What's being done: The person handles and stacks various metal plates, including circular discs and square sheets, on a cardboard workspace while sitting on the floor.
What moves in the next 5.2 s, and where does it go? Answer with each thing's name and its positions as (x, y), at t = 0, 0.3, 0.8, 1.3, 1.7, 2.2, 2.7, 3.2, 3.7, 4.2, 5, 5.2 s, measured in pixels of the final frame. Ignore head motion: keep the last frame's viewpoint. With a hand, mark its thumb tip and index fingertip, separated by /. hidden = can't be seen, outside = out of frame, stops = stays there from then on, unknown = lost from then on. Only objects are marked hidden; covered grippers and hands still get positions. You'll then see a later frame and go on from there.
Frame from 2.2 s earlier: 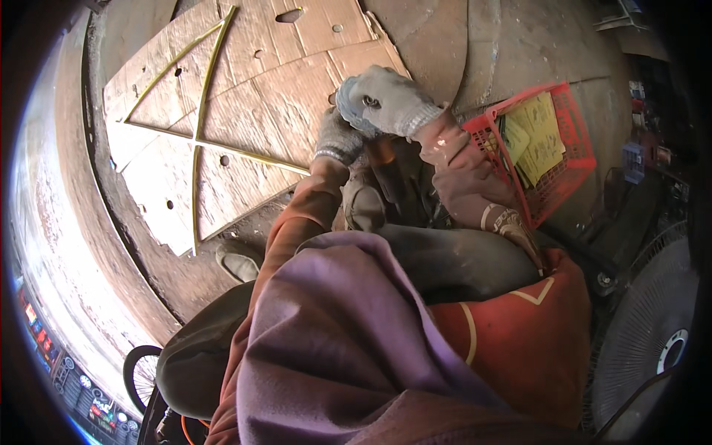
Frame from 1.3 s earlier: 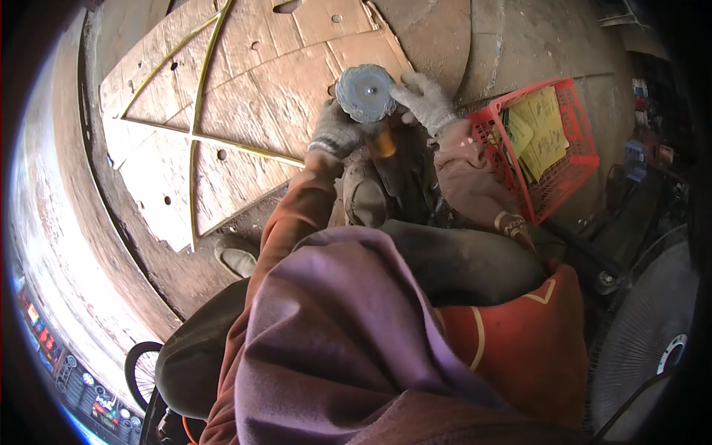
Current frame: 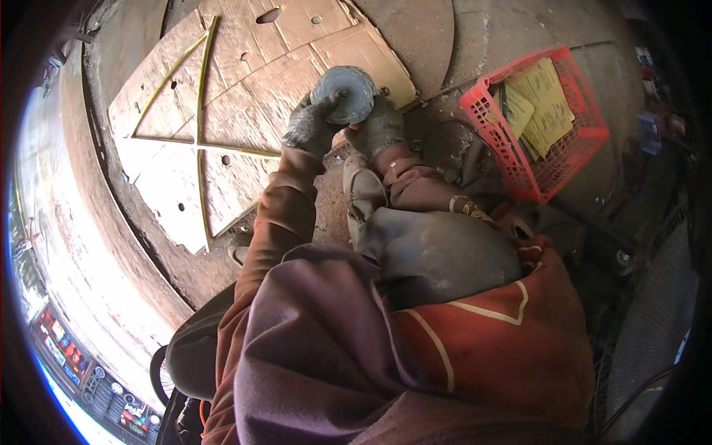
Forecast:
stack of worn blue sanding discs: (345, 95) (348, 94) (352, 95) (356, 98) (347, 96) (351, 98) (351, 97) (340, 92) (329, 87) (329, 80) (330, 114) (334, 109)
left hand: (335, 95)/(336, 83) (344, 97)/(347, 86) (348, 100)/(352, 86) (347, 103)/(351, 85) (349, 108)/(350, 94) (351, 101)/(350, 87) (365, 121)/(350, 65) (351, 109)/(350, 80) (356, 94)/(352, 93) (370, 83)/(352, 75) (291, 97)/(295, 89) (293, 123)/(272, 94)
right hand: (354, 121)/(359, 109) (351, 120)/(366, 98) (354, 120)/(367, 102) (354, 116)/(364, 105) (354, 115)/(364, 104) (348, 120)/(362, 106) (350, 117)/(366, 103) (345, 117)/(357, 103) (342, 115)/(359, 101) (341, 115)/(358, 94) (348, 118)/(342, 110) (362, 111)/(356, 104)

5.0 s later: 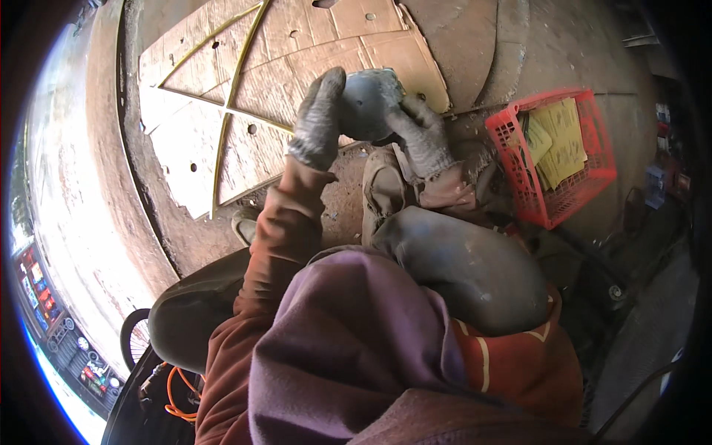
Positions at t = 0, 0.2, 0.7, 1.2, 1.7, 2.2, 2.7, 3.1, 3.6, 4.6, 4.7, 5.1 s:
stack of worn blue sanding discs: (369, 105) (375, 101) (380, 96) (387, 100) (384, 103) (362, 101) (359, 104) (359, 104) (359, 104) (354, 101) stops
small worn blue sanding discs: hidden hidden hidden (373, 98) (339, 83) (310, 89) hidden hidden hidden hidden hidden hidden
left hand: (340, 78)/(341, 73) (338, 102)/(319, 72) (386, 132)/(359, 84) (376, 122)/(361, 90) (334, 95)/(343, 88) (305, 103)/(312, 97) (397, 169)/(421, 144) (178, 153)/(190, 116) (193, 168)/(191, 134) (357, 117)/(355, 104) (360, 116)/(361, 103) (370, 90)/(362, 80)
right hand: (389, 111)/(383, 103) (402, 107)/(397, 100) (398, 112)/(397, 108) (403, 113)/(400, 107) (406, 113)/(405, 109) (380, 105)/(372, 101) (423, 166)/(421, 152) (490, 244)/(490, 236) (509, 235)/(514, 229) (403, 144)/(398, 135) (403, 142)/(398, 135) (386, 170)/(380, 145)

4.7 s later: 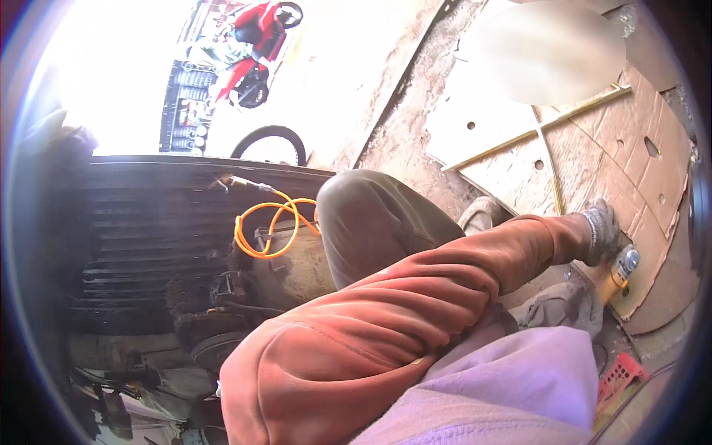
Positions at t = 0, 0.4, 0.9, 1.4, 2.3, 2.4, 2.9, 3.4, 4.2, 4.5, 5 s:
stack of worn blue sanding discs: (602, 239) (602, 236) (601, 188) (597, 261) (599, 260) (597, 264) (597, 265) (593, 297) (593, 152) (579, 130) (598, 156)
small worn blue sanding discs: hidden hidden hidden hidden (592, 252) (590, 253) (586, 195) (577, 179) stops
left hand: (594, 252)/(602, 244) (617, 248)/(618, 231) (606, 187)/(612, 189) (593, 256)/(607, 228) (588, 280)/(604, 236) (584, 288)/(604, 240) (593, 230)/(594, 198) (585, 177)/(587, 157) (602, 157)/(598, 144) (591, 130)/(584, 117) (607, 173)/(599, 154)
right hand: (587, 299)/(589, 289) (564, 303)/(581, 285) (593, 285)/(590, 278) (605, 283)/(608, 269) (594, 283)/(597, 275) (590, 285)/(593, 279) (598, 289)/(600, 284) (595, 322)/(599, 312) (607, 388)/(611, 386) (606, 409)/(602, 423) unknown

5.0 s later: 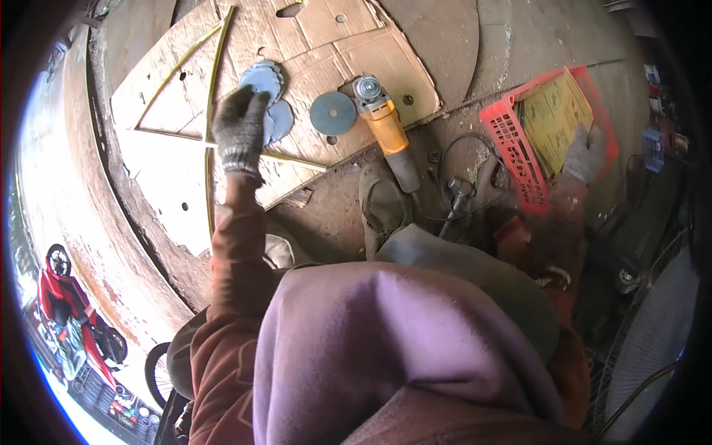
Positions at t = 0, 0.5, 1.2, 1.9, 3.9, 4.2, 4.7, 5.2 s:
teal and brown backing disc: (333, 113) (333, 113) (333, 113) hidden (374, 87) (372, 80) (375, 90) (375, 89)
square blue sandpaper sheets: (556, 125) (370, 124) (376, 150) (372, 90) (445, 79) (442, 77) stops
left hand: (266, 92)/(252, 89) (365, 127)/(370, 119) (365, 128)/(357, 102) (366, 90)/(351, 73) (373, 104)/(374, 86) (364, 98)/(377, 79) (365, 107)/(377, 92) (367, 81)/(359, 84)
right hand: (579, 127)/(585, 123) (437, 107)/(437, 86) (383, 139)/(383, 127) (374, 79)/(391, 75) (465, 74)/(455, 73) (464, 72)/(452, 71) stops

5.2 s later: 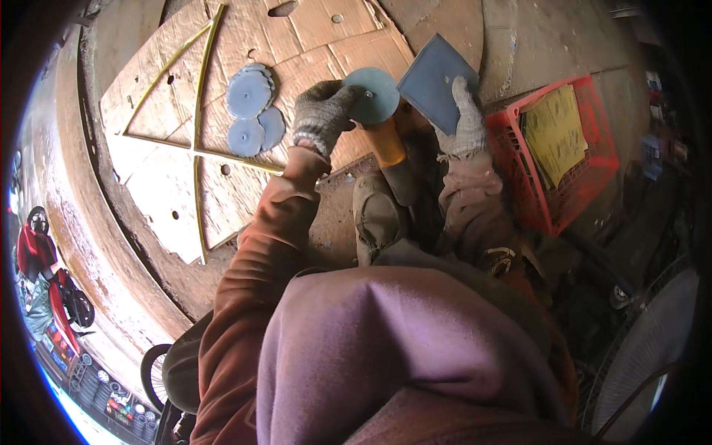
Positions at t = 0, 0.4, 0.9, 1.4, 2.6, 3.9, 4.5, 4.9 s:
square blue sandpaper sheets: (438, 83) (372, 95) (366, 97) (366, 108) (372, 111) (368, 113) (365, 114) (365, 119)
left hand: (361, 88)/(352, 90) (355, 82)/(350, 77) (362, 95)/(354, 90) (362, 104)/(356, 98) (325, 92)/(347, 83) (331, 87)/(336, 88) (332, 98)/(341, 88) (321, 100)/(329, 89)
right hand: (463, 79)/(449, 75) (374, 91)/(393, 80) (368, 87)/(394, 71) (369, 106)/(391, 102) (376, 98)/(365, 64) (358, 83)/(368, 70) (362, 84)/(356, 66) (358, 85)/(355, 74)

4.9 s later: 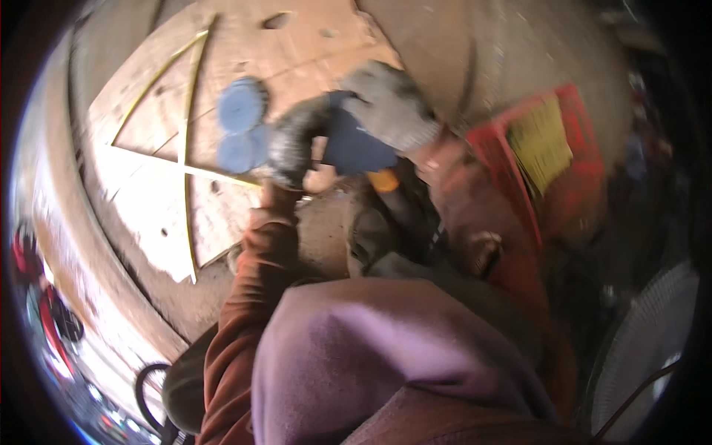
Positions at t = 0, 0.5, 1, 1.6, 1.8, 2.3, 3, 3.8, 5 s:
square blue sandpaper sheets: (358, 136) (341, 143) (340, 148) (358, 133) (359, 131) (358, 130) (356, 134) (352, 135) (352, 139)
left hand: (313, 117)/(321, 106) (304, 111)/(314, 99) (301, 100)/(314, 94) (322, 131)/(334, 110) (323, 125)/(332, 107) (325, 117)/(332, 106) (324, 111)/(331, 108) (326, 89)/(333, 100) (329, 89)/(334, 95)
right hand: (351, 102)/(348, 91) (345, 98)/(342, 89) (339, 102)/(332, 93) (356, 100)/(355, 83) (358, 100)/(358, 82) (360, 99)/(372, 87) (362, 103)/(361, 91) (363, 109)/(348, 91) (358, 109)/(345, 93)

